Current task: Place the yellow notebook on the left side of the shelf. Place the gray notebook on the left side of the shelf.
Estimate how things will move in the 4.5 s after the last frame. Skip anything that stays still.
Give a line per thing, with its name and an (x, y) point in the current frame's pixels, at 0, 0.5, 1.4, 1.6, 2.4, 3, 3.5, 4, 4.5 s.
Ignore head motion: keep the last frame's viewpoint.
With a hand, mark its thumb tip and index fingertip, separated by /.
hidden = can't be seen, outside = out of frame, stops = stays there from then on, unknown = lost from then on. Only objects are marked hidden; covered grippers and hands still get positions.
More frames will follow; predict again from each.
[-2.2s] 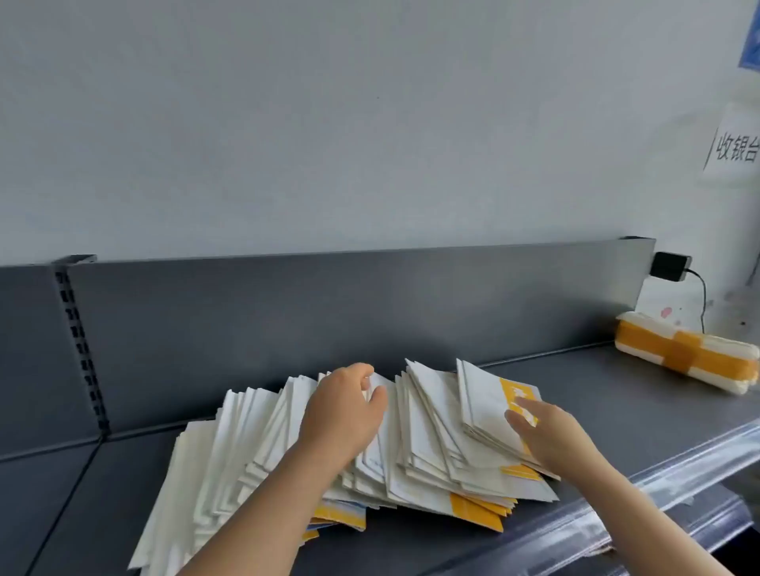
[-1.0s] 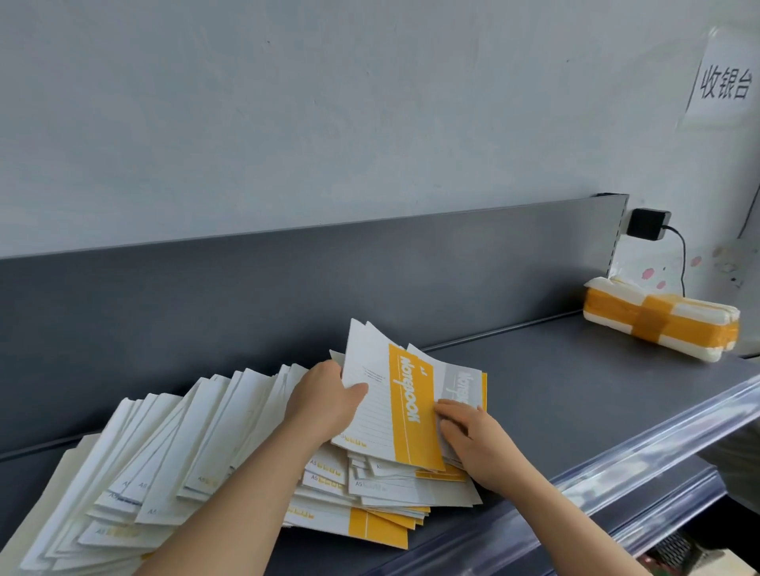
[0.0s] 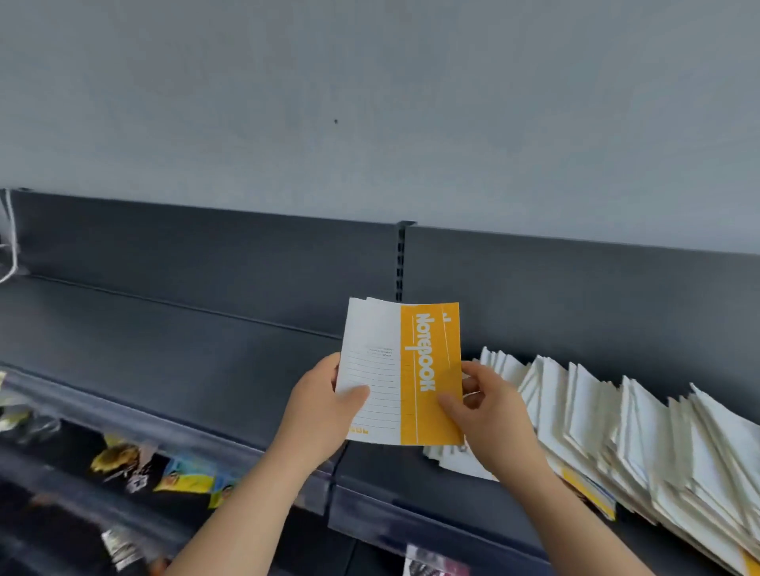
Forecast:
yellow and white notebooks: (401, 372) (122, 382) (78, 329) (75, 324) (65, 320) (99, 304) stops
left hand: (363, 384)/(375, 361) (59, 396)/(79, 371) (37, 333)/(47, 320) (35, 327)/(49, 318) (25, 314)/(36, 311) (72, 303)/(94, 292) (162, 342)/(189, 328) (330, 408)/(356, 392) (569, 402)/(588, 387)
right hand: (441, 389)/(449, 361) (156, 390)/(178, 364) (90, 328)/(103, 320) (84, 323)/(94, 319) (50, 319)/(62, 326) (98, 326)/(125, 319) (187, 382)/(224, 363) (390, 503)/(443, 482) (696, 531)/(735, 525)

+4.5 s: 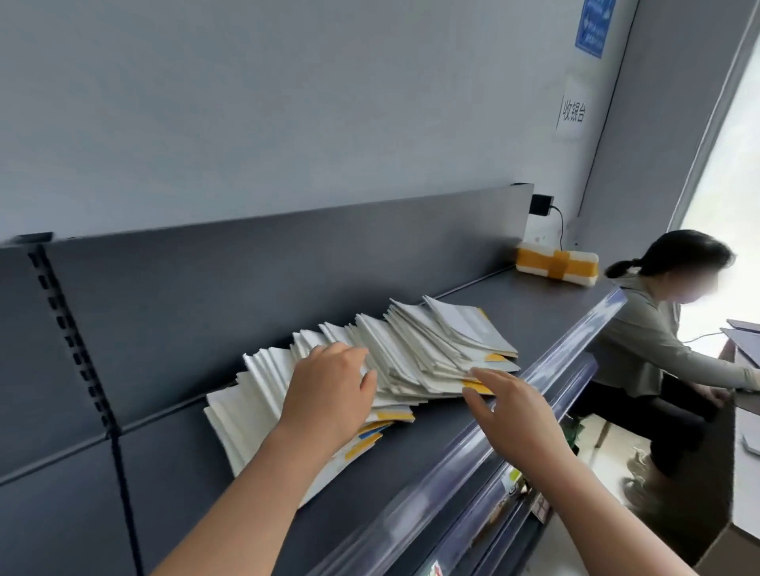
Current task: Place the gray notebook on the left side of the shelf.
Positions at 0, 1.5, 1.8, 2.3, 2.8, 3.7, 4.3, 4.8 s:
gray and white notebooks: (469, 327) (458, 315) (441, 303) (350, 361) outside hidden hidden hidden
left hand: (374, 358)/(372, 338) (441, 314)/(434, 306) (426, 315)/(423, 304) (326, 398)/(315, 362) outside unknown
right hand: (465, 387)/(468, 369) (487, 331)/(479, 329) (467, 315)/(458, 299) (383, 356)/(369, 333) outside unknown

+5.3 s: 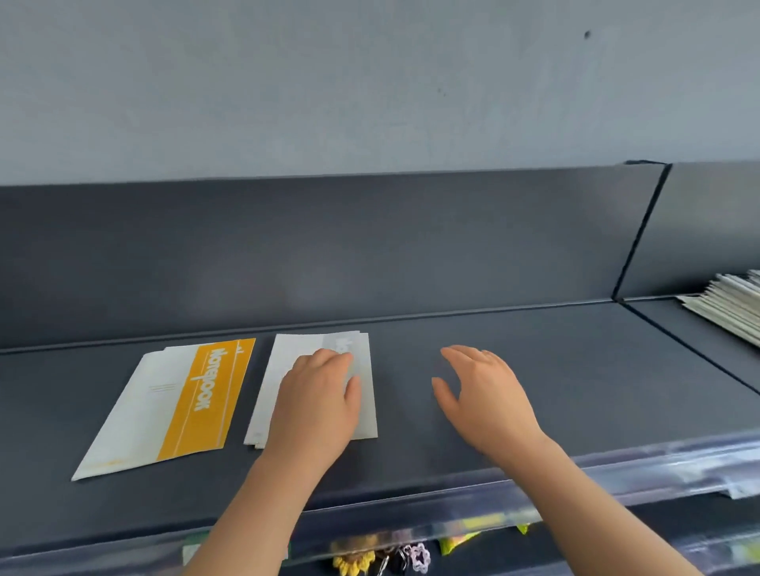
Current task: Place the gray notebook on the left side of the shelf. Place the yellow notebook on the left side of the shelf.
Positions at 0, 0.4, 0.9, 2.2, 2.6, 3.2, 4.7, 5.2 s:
yellow and white notebooks: outside outside outside outside outside outside (680, 374) (518, 382)
left hand: (354, 365)/(353, 348) (534, 367)/(522, 341) outside outside outside outside outside/(736, 378) (554, 418)/(536, 387)
right hand: (437, 372)/(445, 360) (614, 384)/(615, 354) outside outside outside outside outside (612, 382)/(608, 368)

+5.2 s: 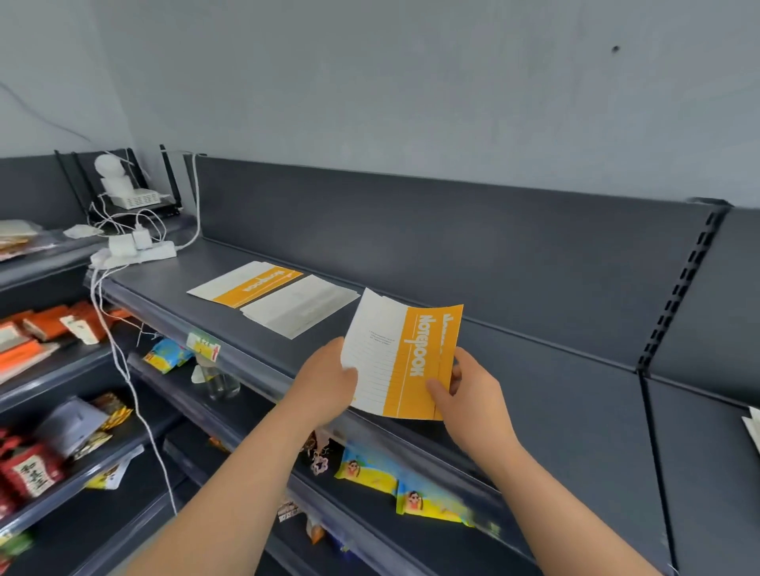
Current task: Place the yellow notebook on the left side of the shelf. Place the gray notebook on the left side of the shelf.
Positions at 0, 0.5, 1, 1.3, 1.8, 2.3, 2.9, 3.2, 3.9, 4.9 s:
yellow and white notebooks: (401, 359) (383, 340) (377, 343) (381, 335) stops
left hand: (349, 361)/(367, 345) (338, 335)/(349, 330) (335, 329)/(339, 319) (346, 322)/(352, 306) (445, 358)/(462, 336) outside outside outside outside outside
right hand: (430, 374)/(429, 359) (396, 346)/(404, 348) (380, 344)/(394, 356) (395, 345)/(411, 345) (512, 414)/(543, 397) outside unknown

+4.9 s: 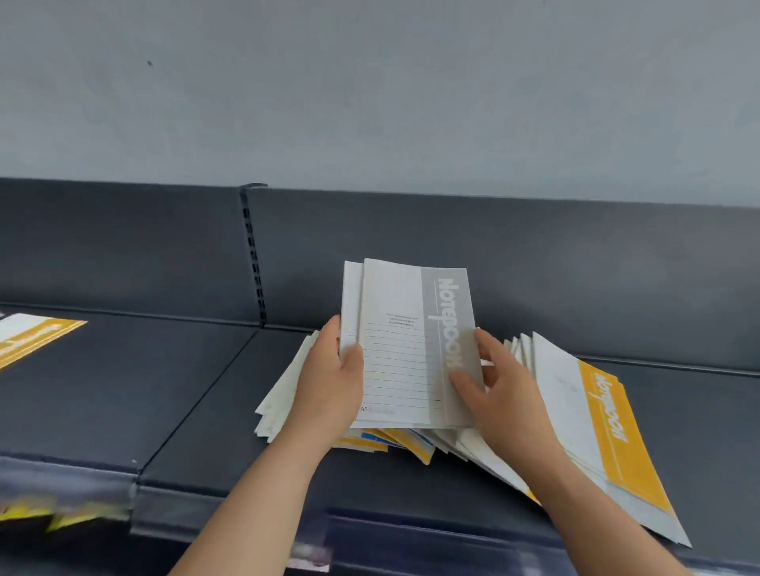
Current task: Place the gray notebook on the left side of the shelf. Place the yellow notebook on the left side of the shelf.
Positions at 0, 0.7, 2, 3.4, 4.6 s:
gray and white notebooks: (410, 346) (64, 387) (129, 376) (153, 340) (153, 340)
yellow and white notebooks: (594, 422) (594, 422) (594, 422) (594, 422) (542, 391)
left hand: (352, 342)/(371, 317) outside (32, 361)/(48, 352) (328, 396)/(349, 372) (492, 362)/(481, 375)
right hand: (454, 363)/(453, 338) (58, 400)/(38, 375) (82, 377)/(104, 385) (427, 465)/(463, 435) (621, 450)/(604, 450)

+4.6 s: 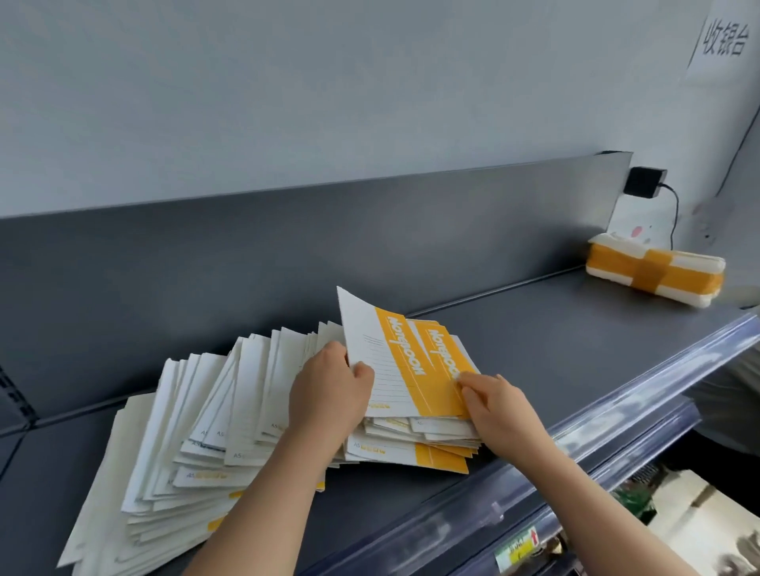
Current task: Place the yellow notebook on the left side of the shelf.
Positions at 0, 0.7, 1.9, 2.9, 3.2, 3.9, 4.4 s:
yellow and white notebooks: (401, 360) (345, 377) hidden hidden hidden hidden hidden
left hand: (355, 356)/(349, 373) (296, 394)/(297, 378) unknown
right hand: (471, 386)/(459, 390) (394, 387)/(392, 348) outside unknown

